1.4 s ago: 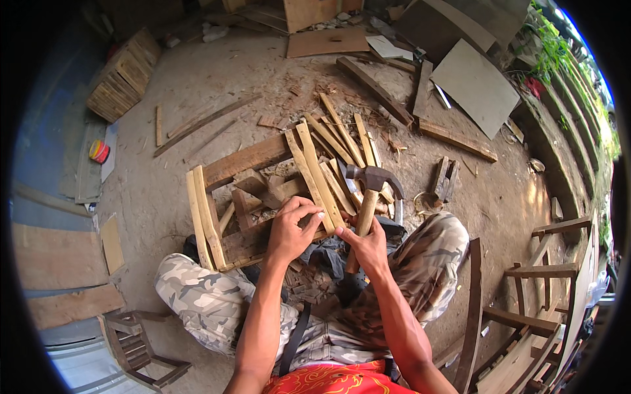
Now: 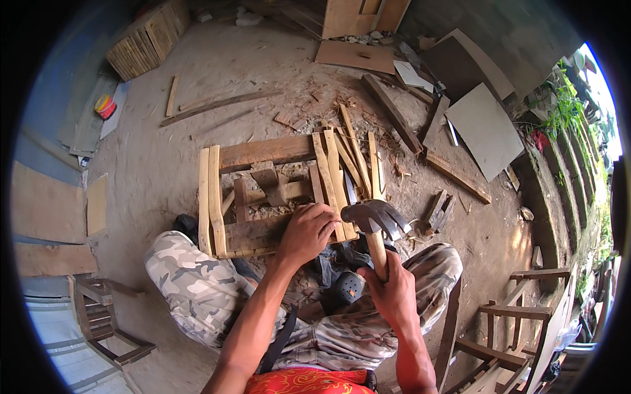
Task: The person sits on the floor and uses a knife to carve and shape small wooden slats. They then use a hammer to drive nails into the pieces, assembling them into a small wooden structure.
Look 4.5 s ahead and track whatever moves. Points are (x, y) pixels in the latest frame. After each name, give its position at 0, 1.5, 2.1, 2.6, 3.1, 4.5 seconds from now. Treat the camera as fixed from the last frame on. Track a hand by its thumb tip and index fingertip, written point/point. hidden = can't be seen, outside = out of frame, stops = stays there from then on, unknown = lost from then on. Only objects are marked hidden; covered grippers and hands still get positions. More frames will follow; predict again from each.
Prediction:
claw hammer with wooden handle: (376, 236) (384, 241) (374, 238) (383, 243) (386, 258) (366, 262)
left hand: (336, 222)/(334, 219) (343, 172)/(314, 185) (345, 172)/(319, 180) (345, 172)/(320, 178) (348, 173)/(320, 179) (337, 161)/(312, 163)
right hand: (360, 270)/(379, 257) (370, 275)/(388, 269) (363, 271)/(380, 264) (367, 271)/(381, 267) (365, 271)/(376, 270) (349, 267)/(353, 261)

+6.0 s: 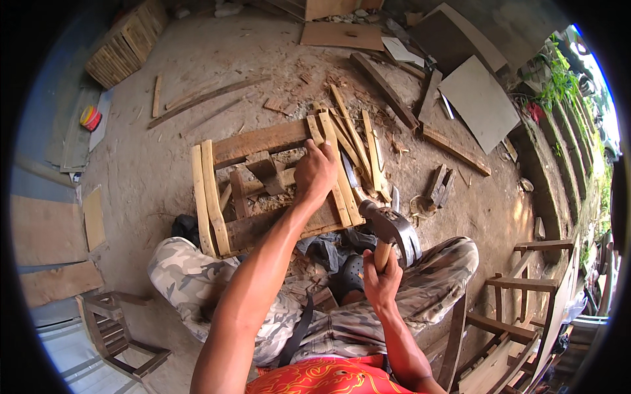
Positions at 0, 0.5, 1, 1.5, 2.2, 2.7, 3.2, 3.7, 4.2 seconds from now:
claw hammer with wooden handle: (385, 242) (383, 242) (367, 241) (371, 234) (373, 235) (380, 222) (399, 239) (369, 220) (379, 232)
right hand: (367, 253)/(374, 256) (366, 254)/(374, 255) (358, 250)/(358, 243) (360, 247)/(363, 244) (365, 252)/(373, 241) (368, 249)/(379, 252) (375, 251)/(385, 239) (366, 249)/(377, 248) (370, 256)/(381, 257)

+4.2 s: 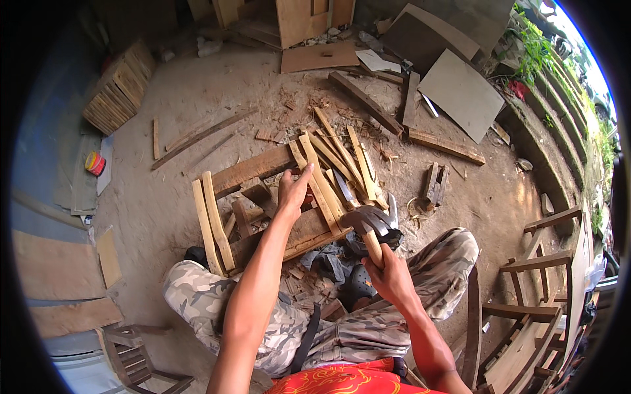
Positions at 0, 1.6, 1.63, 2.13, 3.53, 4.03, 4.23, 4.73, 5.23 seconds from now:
claw hammer with wooden handle: (371, 236) (414, 261) (413, 258) (408, 259) (407, 262) (411, 255) (417, 253) (403, 246) (388, 226)
small metal nail: hidden hidden hidden hidden hidden hidden (388, 268) (379, 264) (360, 262)
left hand: (312, 165)/(295, 169) (356, 250)/(354, 245) (354, 249)/(352, 243) (353, 246)/(348, 245) (350, 258)/(347, 255) (374, 258)/(372, 253) (384, 269)/(382, 264) (376, 265)/(378, 262) (362, 264)/(359, 260)
right hand: (365, 261)/(377, 260) (401, 271)/(402, 278) (400, 271)/(402, 278) (396, 270)/(398, 279) (395, 274)/(397, 282) (395, 269)/(400, 272) (397, 264)/(402, 265) (383, 260)/(388, 260) (377, 249)/(382, 246)

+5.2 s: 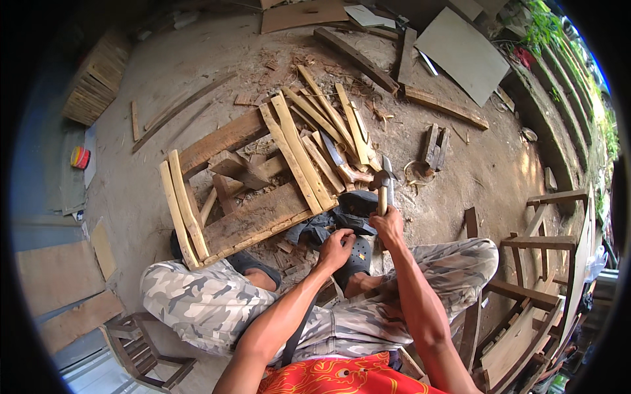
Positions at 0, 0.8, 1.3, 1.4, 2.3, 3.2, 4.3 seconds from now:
claw hammer with wooden handle: (383, 193) (383, 182) (378, 187) (377, 186) (348, 129) (285, 105) (294, 109)
small metal nail: (352, 234) (321, 190) (261, 104) (266, 102) (272, 108) (276, 110) hidden
left hand: (355, 236)/(351, 231) (316, 193)/(316, 186) (260, 105)/(258, 106) (263, 104)/(261, 105) (272, 112)/(267, 110) (278, 113)/(274, 110) (252, 113)/(255, 98)
right hand: (371, 219)/(377, 215) (362, 203)/(368, 201) (360, 200)/(364, 199) (359, 200)/(364, 201) (335, 160)/(353, 165) (292, 133)/(310, 129) (288, 135)/(302, 131)

